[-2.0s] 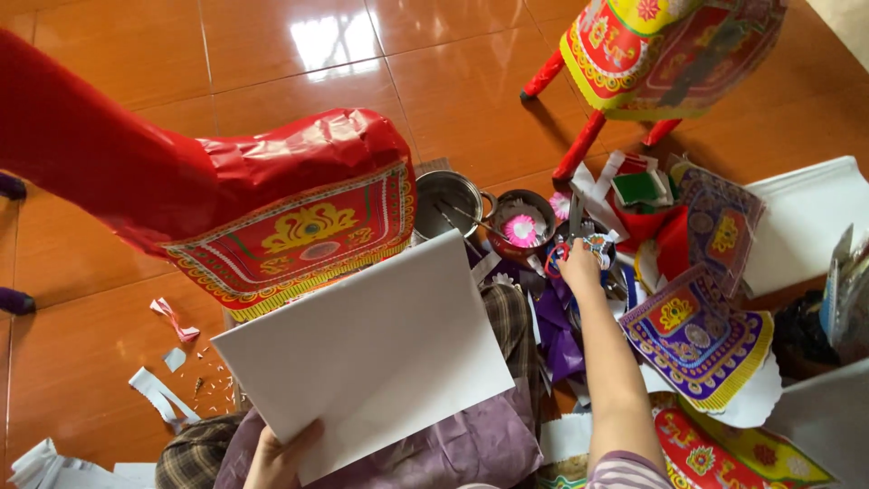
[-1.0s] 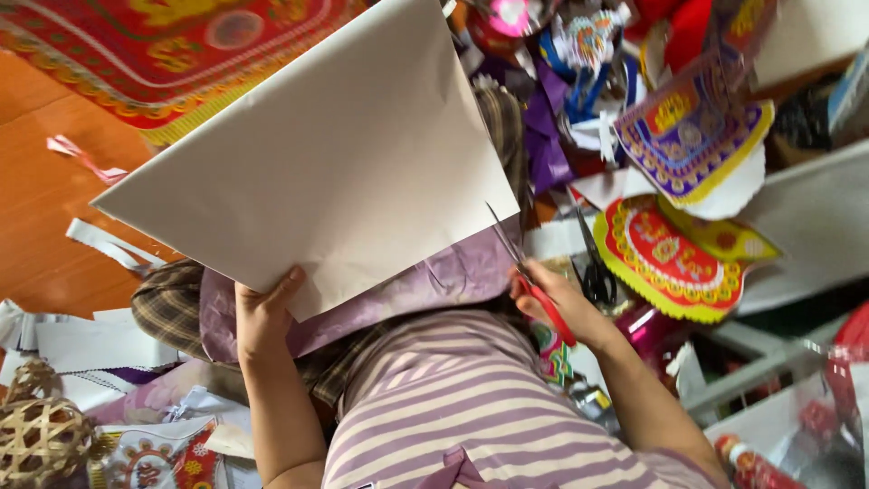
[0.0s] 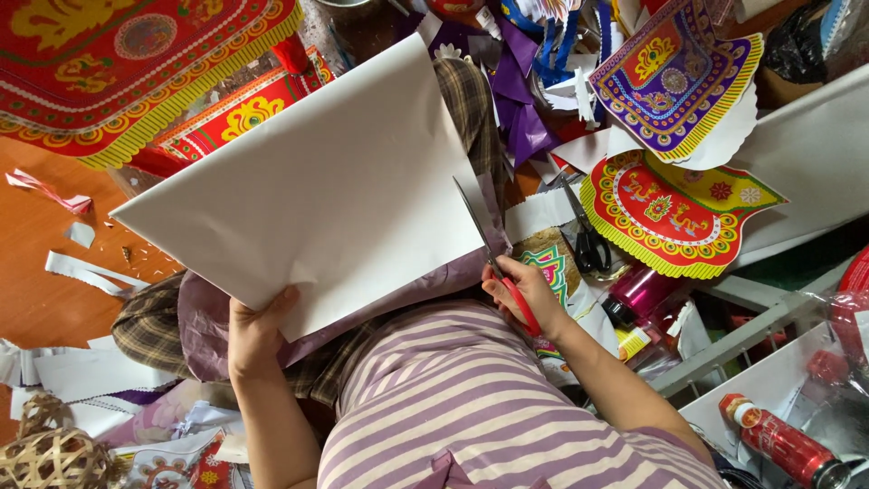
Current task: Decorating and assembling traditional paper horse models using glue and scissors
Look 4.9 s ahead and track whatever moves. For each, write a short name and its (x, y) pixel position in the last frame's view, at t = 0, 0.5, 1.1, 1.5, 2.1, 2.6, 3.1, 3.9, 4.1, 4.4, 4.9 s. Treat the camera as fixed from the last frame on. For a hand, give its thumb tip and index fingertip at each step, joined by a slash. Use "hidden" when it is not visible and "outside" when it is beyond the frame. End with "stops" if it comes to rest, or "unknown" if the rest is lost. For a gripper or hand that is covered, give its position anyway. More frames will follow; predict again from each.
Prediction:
red-handled scissors: (496, 266) (490, 264) (476, 245) (474, 206) (476, 205) (472, 204) (498, 130) (468, 163) (459, 196) (474, 214) (467, 258)
large folded white paper sheet: (315, 190) (333, 210) (339, 226) (357, 241) (356, 231) (271, 298) outside outside outside stops
long white paper strip: hidden hidden hidden (465, 151) (460, 138) (469, 273) (508, 204) (481, 234) (467, 266) (469, 280) (458, 287)
left hand: (293, 291)/(278, 278) (303, 295)/(288, 277) (304, 302)/(292, 285) (317, 304)/(308, 291) (321, 292)/(313, 279) (284, 342)/(287, 310) outside/(179, 472) outside/(249, 484) (225, 486)/(256, 465) (222, 295)/(215, 277) (444, 205)/(456, 156)
right hand: (479, 280)/(483, 283) (476, 266)/(480, 280) (459, 248)/(462, 261) (460, 208)/(463, 230) (457, 191)/(463, 216) (473, 203)/(458, 212) (493, 120)/(483, 143) (467, 156)/(458, 172) (456, 200)/(444, 206) (471, 216)/(460, 219) (459, 267)/(457, 278)

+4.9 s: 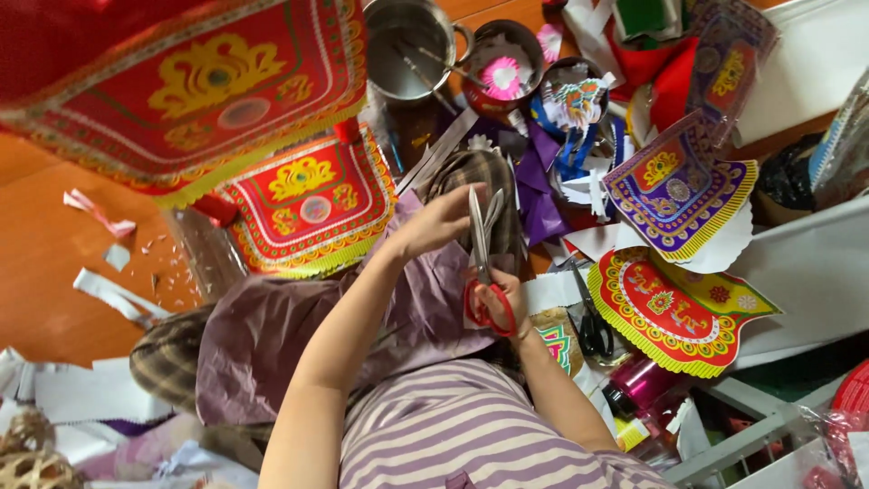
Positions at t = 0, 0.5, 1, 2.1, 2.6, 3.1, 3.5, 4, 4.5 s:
red-handled scissors: (483, 276) (480, 286) (446, 316) (445, 324) (438, 322) (427, 311) (435, 250) (435, 219) (363, 325)
long white paper strip: (472, 302) (451, 221) (352, 281) (334, 300) (370, 293) (355, 309) (366, 316) (349, 233) (172, 286)
left hand: (468, 226)/(484, 186) (456, 195)/(465, 180) (351, 256)/(378, 252) (340, 267)/(368, 266) (379, 300)/(385, 311) (377, 304)/(373, 323) (385, 305)/(396, 320) (322, 299)/(335, 278) (180, 298)/(201, 268)
right hand: (477, 281)/(471, 294) (467, 307)/(458, 293) (474, 352)/(428, 324) (470, 359)/(431, 340) (474, 335)/(423, 339) (468, 312)/(417, 324) (415, 297)/(413, 251) (410, 246)/(416, 222) (373, 358)/(350, 331)

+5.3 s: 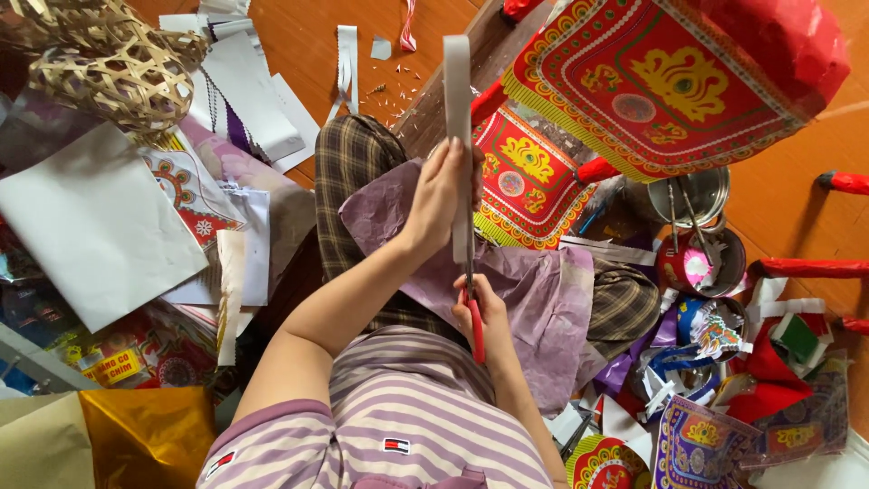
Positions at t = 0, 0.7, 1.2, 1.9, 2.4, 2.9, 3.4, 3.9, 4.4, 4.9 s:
red-handled scissors: (470, 281) (471, 289) (475, 283) (495, 277) (505, 261) (537, 239) (474, 270) (470, 261) (469, 259) (468, 266)
long white paper strip: (459, 143) (459, 207) (473, 220) (496, 255) (510, 219) (526, 204) (480, 141) (482, 141) (488, 112) (481, 129)
left hand: (457, 140)/(482, 158) (453, 138)/(483, 150) (465, 145)/(503, 169) (514, 216)/(506, 216) (510, 233)/(510, 217) (490, 237)/(491, 246) (476, 105)/(505, 123) (474, 119)/(499, 143) (469, 114)/(497, 153) (467, 116)/(498, 150)
right hand: (447, 305)/(454, 287) (452, 302)/(460, 299) (451, 293)/(459, 290) (473, 284)/(475, 275) (481, 265)/(483, 262) (516, 252)/(515, 230) (454, 300)/(455, 260) (445, 283)/(454, 257) (443, 277)/(454, 259) (445, 272)/(455, 261)

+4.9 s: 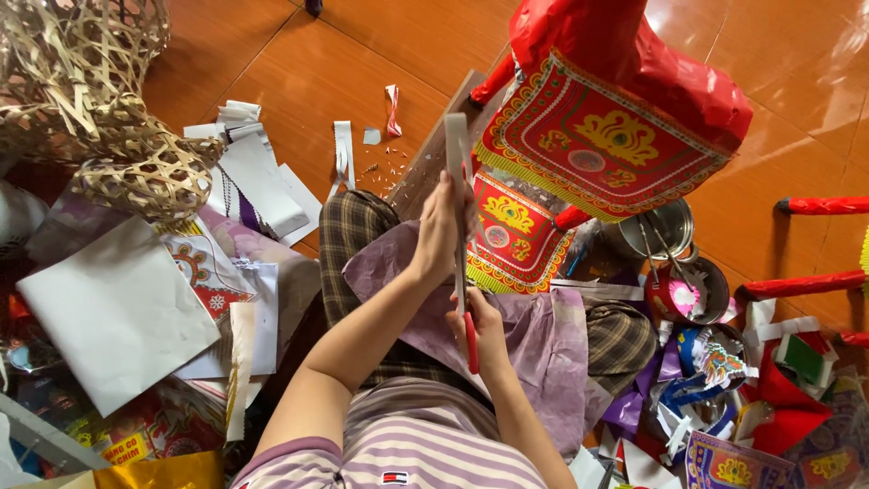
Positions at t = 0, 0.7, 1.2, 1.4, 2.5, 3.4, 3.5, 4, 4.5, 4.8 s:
red-handled scissors: (464, 306) (464, 305) (472, 302) (476, 300) (479, 296) (578, 285) (577, 280) (521, 252) (510, 265) (524, 259)
long white paper strip: (456, 183) (456, 222) (472, 240) (478, 249) (473, 246) (513, 304) (509, 306) (470, 261) (471, 269) (480, 274)
left hand: (443, 174)/(474, 199) (435, 177)/(468, 206) (471, 213)/(467, 207) (478, 225)/(473, 220) (463, 212)/(458, 215) (494, 312)/(506, 301) (494, 314)/(502, 316) (467, 272)/(468, 281) (464, 266)/(471, 278) (473, 279)/(475, 279)
right hand: (444, 313)/(453, 303) (442, 303)/(449, 301) (448, 314)/(460, 297) (453, 305)/(461, 292) (470, 305)/(479, 287) (541, 304)/(559, 280) (542, 304)/(558, 279) (486, 277)/(512, 249) (482, 282)/(504, 259) (488, 271)/(517, 245)

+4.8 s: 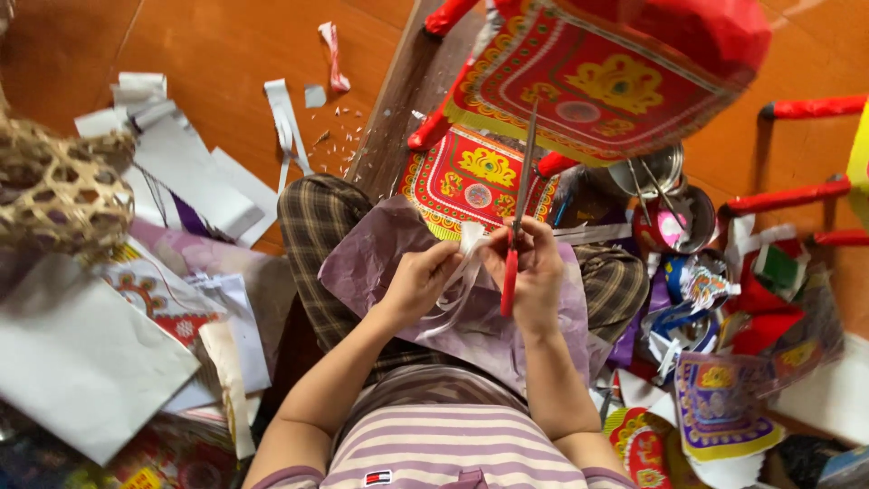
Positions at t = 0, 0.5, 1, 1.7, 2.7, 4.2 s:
red-handled scissors: (515, 235) (528, 240) (591, 238) (585, 250) (671, 306) (553, 357)
long white paper strip: (467, 255) (492, 268) (485, 250) (204, 67) (284, 89) (284, 89)
left hand: (460, 259)/(462, 257) (478, 264)/(494, 257) (430, 284)/(447, 275) (225, 92)/(223, 85) (343, 152)/(332, 154) (331, 116)/(320, 115)
right hand: (476, 252)/(506, 220) (483, 262)/(510, 224) (530, 243)/(562, 212) (560, 266)/(581, 244) (641, 308)/(671, 301) (534, 355)/(543, 345)

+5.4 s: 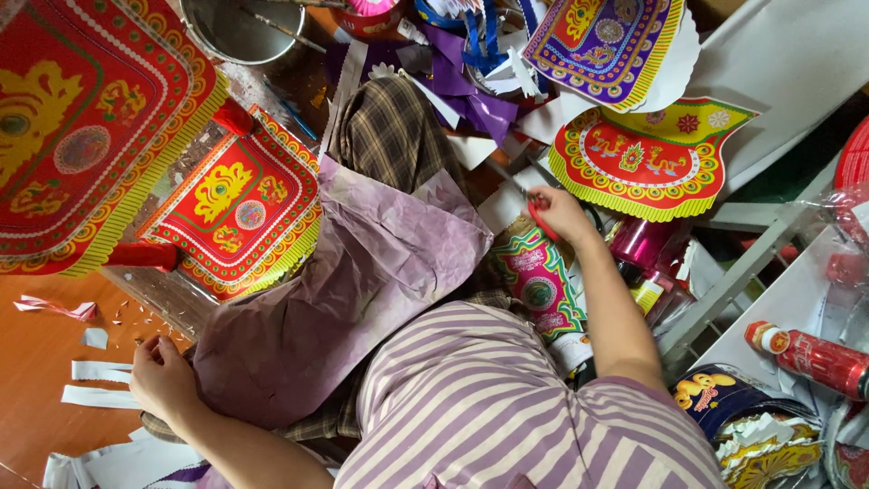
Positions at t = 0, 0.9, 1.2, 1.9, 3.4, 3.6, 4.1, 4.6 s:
red-handled scissors: (530, 201) (530, 149) (526, 145) (526, 145) hidden hidden hidden hidden
small red-and-white paper piece: (546, 121) (546, 121) (546, 121) (546, 121) (350, 266) (357, 276) (359, 284) (357, 285)
left hand: (161, 339)/(160, 341) (158, 336)/(158, 338) (163, 339)/(162, 341) (159, 341)/(159, 342) (291, 292)/(290, 274) (288, 310)/(282, 298) (305, 317)/(303, 307) (296, 306)/(294, 297)
right hand: (524, 212)/(523, 198) (523, 172)/(523, 156) (539, 148)/(535, 149) (562, 145)/(550, 123) (340, 309)/(338, 308) (325, 298)/(308, 299) (310, 304)/(299, 295) (302, 308)/(298, 304)

